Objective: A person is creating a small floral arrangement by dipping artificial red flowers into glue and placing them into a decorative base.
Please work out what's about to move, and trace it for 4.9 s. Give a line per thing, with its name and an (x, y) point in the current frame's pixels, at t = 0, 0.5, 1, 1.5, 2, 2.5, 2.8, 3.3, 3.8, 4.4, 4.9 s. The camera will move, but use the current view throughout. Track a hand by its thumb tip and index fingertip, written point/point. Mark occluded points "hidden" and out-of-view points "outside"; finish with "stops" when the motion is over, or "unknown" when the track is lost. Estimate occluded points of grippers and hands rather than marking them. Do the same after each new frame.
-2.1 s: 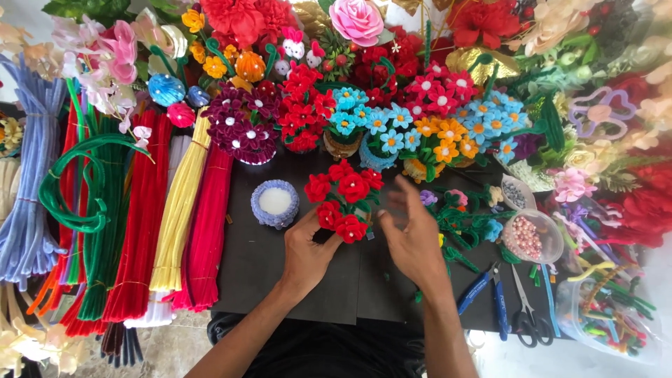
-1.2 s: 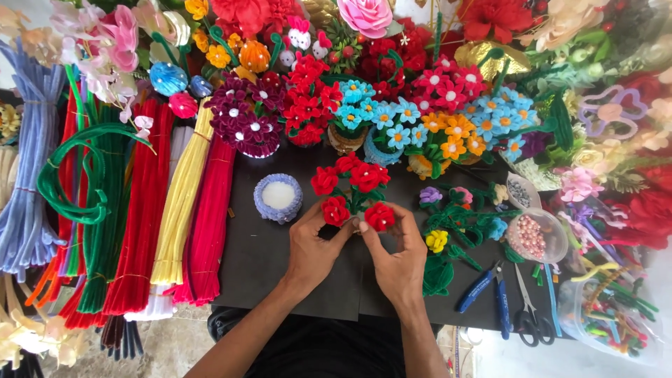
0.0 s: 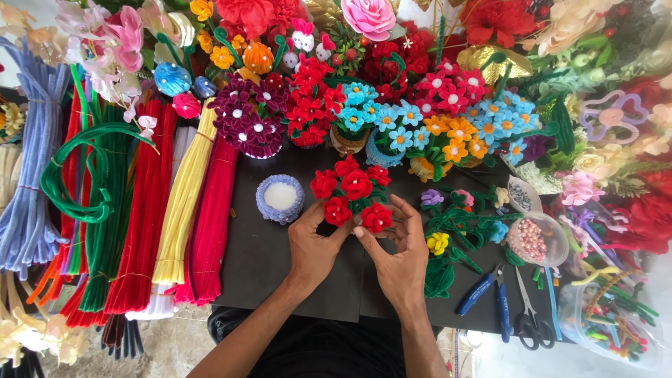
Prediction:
left hand: (358, 215)/(352, 205) (354, 213)/(349, 201) (356, 214)/(353, 202) (354, 217)/(348, 202) (344, 238)/(329, 245) (332, 165)/(337, 152) (346, 166)/(352, 157) (354, 159)/(358, 161) (349, 160)/(353, 149) (360, 197)/(365, 175) (368, 205)/(364, 176)
right hand: (358, 229)/(394, 194) (386, 224)/(405, 197) (378, 217)/(404, 186) (354, 233)/(400, 187) (404, 201)/(402, 170) (368, 246)/(392, 213) (344, 238)/(374, 210) (346, 229)/(360, 222) (346, 229)/(360, 222) (345, 229)/(365, 208) (354, 238)/(404, 208)

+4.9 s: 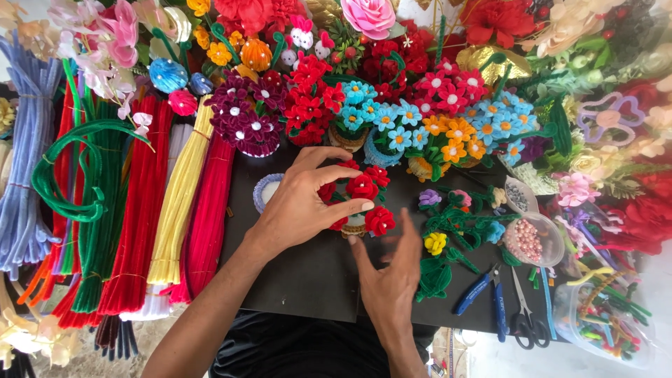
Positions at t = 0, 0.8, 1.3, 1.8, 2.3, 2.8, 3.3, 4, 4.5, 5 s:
red flower arrangement in small woven pot: (357, 202) (357, 202) (356, 203) (356, 204) (352, 201) (349, 201) (349, 203) (349, 202) (343, 201) (342, 200)
left hand: (368, 206)/(364, 176) (364, 198)/(362, 177) (365, 194)/(361, 165) (366, 192)/(355, 178) (350, 195)/(344, 167) (313, 249)/(308, 240) (332, 252)/(321, 233) (340, 254)/(324, 220) (335, 241)/(326, 208) (344, 235)/(333, 204)
right hand: (353, 239)/(403, 208) (352, 220)/(374, 199) (345, 225)/(374, 191) (343, 227)/(375, 191) (344, 233)/(383, 187) (350, 249)/(397, 204) (340, 242)/(381, 204) (334, 230)/(366, 200) stops

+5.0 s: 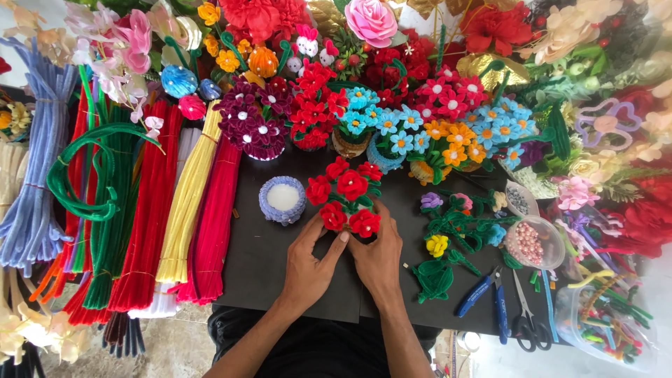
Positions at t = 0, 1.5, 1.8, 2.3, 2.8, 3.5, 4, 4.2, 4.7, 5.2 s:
left hand: (348, 235)/(337, 204) (347, 237)/(334, 208) (339, 236)/(325, 210) (305, 226)/(300, 212) (337, 166)/(330, 155) (357, 190)/(363, 164) (358, 188)/(361, 162) (361, 211)/(364, 175) (373, 227)/(373, 213) (379, 221)/(380, 210)
right hand: (342, 231)/(368, 199) (350, 241)/(385, 202) (350, 242)/(393, 205) (357, 247)/(390, 208) (393, 182)/(386, 158) (378, 199)/(370, 161) (379, 201)/(374, 169) (383, 197)/(376, 169) (382, 196)/(377, 173) (390, 191)/(380, 180)

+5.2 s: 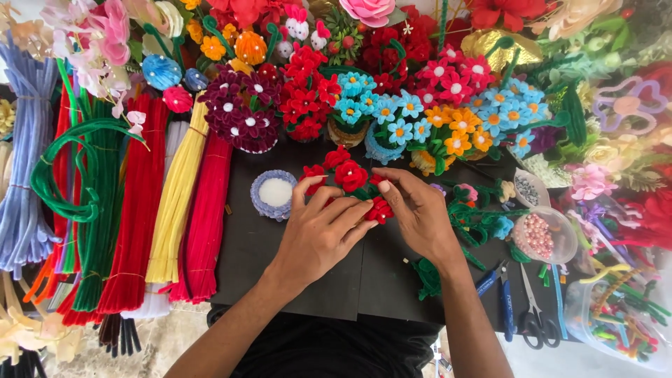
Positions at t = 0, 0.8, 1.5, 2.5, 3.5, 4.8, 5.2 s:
left hand: (373, 218)/(373, 206) (370, 231)/(366, 207) (354, 241)/(348, 203) (309, 158)/(313, 156) (321, 150)/(322, 154) (320, 263)/(316, 253) (320, 262)/(317, 252)
right hand: (385, 186)/(375, 174) (362, 220)/(383, 153) (339, 250)/(378, 159) (353, 145)/(328, 136) (368, 151)/(356, 152) (327, 233)/(373, 197) (330, 225)/(369, 194)

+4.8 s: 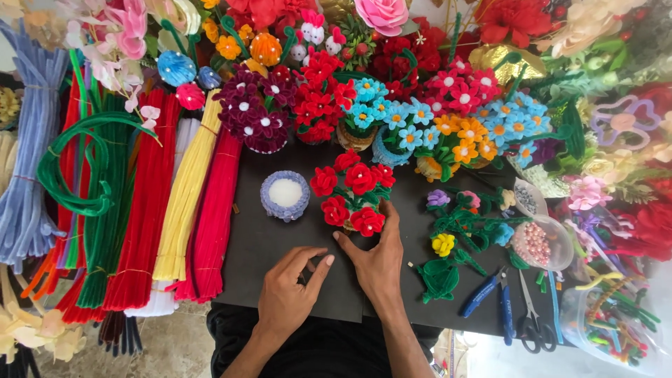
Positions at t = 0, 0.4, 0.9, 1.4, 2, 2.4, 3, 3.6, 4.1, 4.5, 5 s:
tiny blue pipe cleaner scrap: hidden hidden hidden hidden hidden (383, 242) (375, 246) (405, 193) stops
left hand: (330, 263)/(326, 253) (331, 262)/(327, 253) (335, 259)/(328, 238) (353, 245)/(342, 217) (351, 243)/(341, 218) (350, 245)/(339, 226) (367, 261)/(367, 251) (364, 260)/(364, 253) (360, 256)/(361, 251) (350, 249)/(347, 238) (335, 244)/(334, 220)
right hand: (337, 234)/(382, 199) (340, 225)/(377, 197) (341, 224)/(370, 195) (347, 225)/(372, 201) (350, 234)/(384, 201) (370, 255)/(395, 225) (377, 249)/(381, 238) (399, 237)/(405, 220) (425, 284)/(432, 265) (426, 288)/(445, 270) (341, 237)/(386, 201)

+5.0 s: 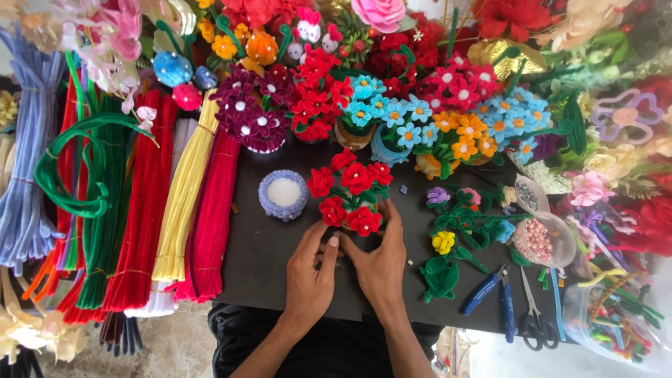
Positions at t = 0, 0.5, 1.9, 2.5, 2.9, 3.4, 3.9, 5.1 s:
red flower arrangement in small woven pot: (351, 194) (356, 195) (364, 201) (371, 190) (371, 187) (369, 189) (369, 197) (363, 213)
left hand: (334, 242)/(333, 219) (343, 243)/(342, 218) (351, 197)/(365, 191) (352, 192)/(361, 181) (353, 193)/(360, 182) (363, 199)/(352, 171) (364, 205)/(355, 180) (358, 218)/(360, 207)
right hand: (340, 235)/(385, 199) (345, 225)/(368, 197) (355, 236)/(359, 214) (361, 221)/(368, 186) (365, 221)/(373, 186) (353, 229)/(374, 192) (354, 229)/(375, 194) (354, 232)/(366, 206)

